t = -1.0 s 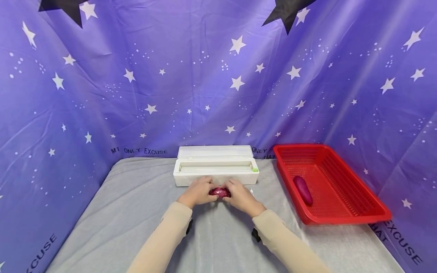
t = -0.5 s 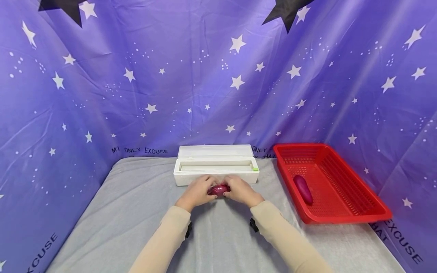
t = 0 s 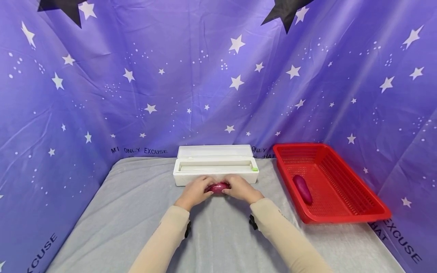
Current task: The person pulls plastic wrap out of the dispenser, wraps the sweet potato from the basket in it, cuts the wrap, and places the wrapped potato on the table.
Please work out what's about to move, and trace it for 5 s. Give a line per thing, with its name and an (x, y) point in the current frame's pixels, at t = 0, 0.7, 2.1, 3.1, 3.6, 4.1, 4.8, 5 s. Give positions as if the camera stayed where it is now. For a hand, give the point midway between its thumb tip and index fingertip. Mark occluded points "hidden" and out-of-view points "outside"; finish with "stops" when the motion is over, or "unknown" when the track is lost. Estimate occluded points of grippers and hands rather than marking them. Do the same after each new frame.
clear plastic wrap sheet: (218, 186) (220, 187) (223, 187) (207, 188) stops
left hand: (218, 189) (217, 189) (222, 188) (259, 168) (260, 170) (256, 170) (253, 170) (252, 170)
right hand: (225, 189) (235, 177) (257, 171) stops

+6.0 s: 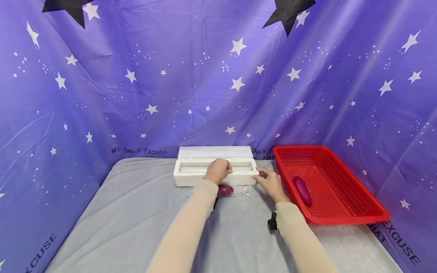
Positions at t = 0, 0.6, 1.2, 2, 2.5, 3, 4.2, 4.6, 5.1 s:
green slide cutter: hidden hidden hidden hidden (195, 171) (184, 172) (178, 171) stops
left hand: (235, 172) (227, 171) (219, 172) (205, 173) (198, 173) (188, 173) (180, 172) (180, 170) (204, 179)
right hand: (257, 173) (258, 172) (258, 172) (258, 172) (258, 173) (258, 172) (259, 173) (259, 172) (249, 177)

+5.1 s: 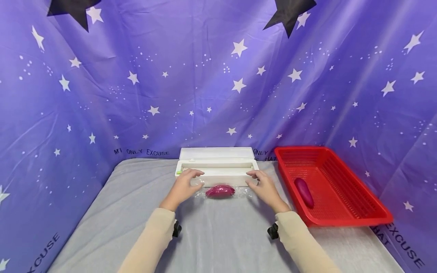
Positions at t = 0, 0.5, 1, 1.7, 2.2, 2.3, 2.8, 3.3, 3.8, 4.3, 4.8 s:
purple sweet potato: (221, 192) (221, 190) (222, 190) (221, 192) (220, 194) (220, 194) (222, 201) (224, 210) stops
clear plastic wrap sheet: (221, 190) (221, 189) (222, 189) (221, 191) (220, 192) (220, 193) (222, 199) (224, 207) (224, 210) stops
left hand: (205, 180) (222, 189) (221, 192) (220, 194) (219, 195) (219, 196) (221, 202) (220, 212) (220, 210) (225, 214) (225, 214)
right hand: (250, 178) (234, 188) (231, 191) (230, 195) (229, 196) (229, 196) (232, 203) (234, 210) (235, 209) (237, 208) (237, 206)

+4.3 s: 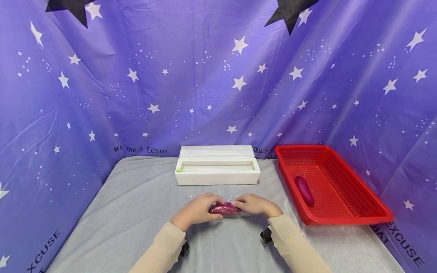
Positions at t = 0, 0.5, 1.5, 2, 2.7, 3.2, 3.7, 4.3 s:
purple sweet potato: (225, 209) (225, 209) (223, 203) (225, 200) (225, 200) (226, 204) (227, 207) (228, 209)
left hand: (225, 212) (225, 212) (223, 203) (223, 196) (221, 195) (224, 207) (226, 207) (227, 210)
right hand: (237, 207) (237, 205) (232, 201) (233, 196) (231, 195) (232, 200) (230, 204) (231, 208)

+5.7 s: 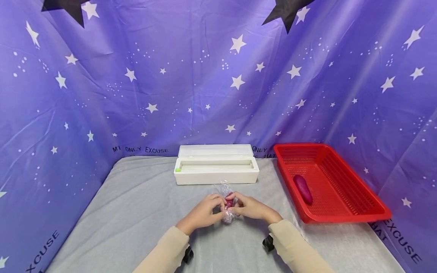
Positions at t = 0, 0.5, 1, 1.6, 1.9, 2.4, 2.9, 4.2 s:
left hand: (227, 215) (225, 210) (223, 212) (226, 213) (227, 211) (228, 207) (229, 205) (231, 195)

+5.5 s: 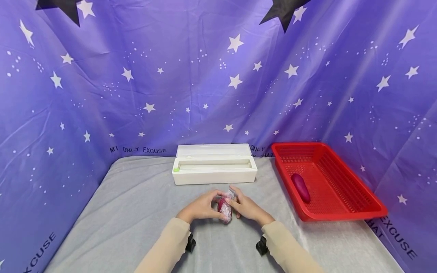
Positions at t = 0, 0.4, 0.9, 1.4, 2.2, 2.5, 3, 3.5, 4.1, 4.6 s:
left hand: (230, 208) (228, 207) (230, 205) (231, 207) (229, 210) (230, 211) (226, 206) (219, 203) stops
right hand: (231, 193) (231, 201) (231, 206) (231, 208) (233, 211) (233, 206) (236, 201) stops

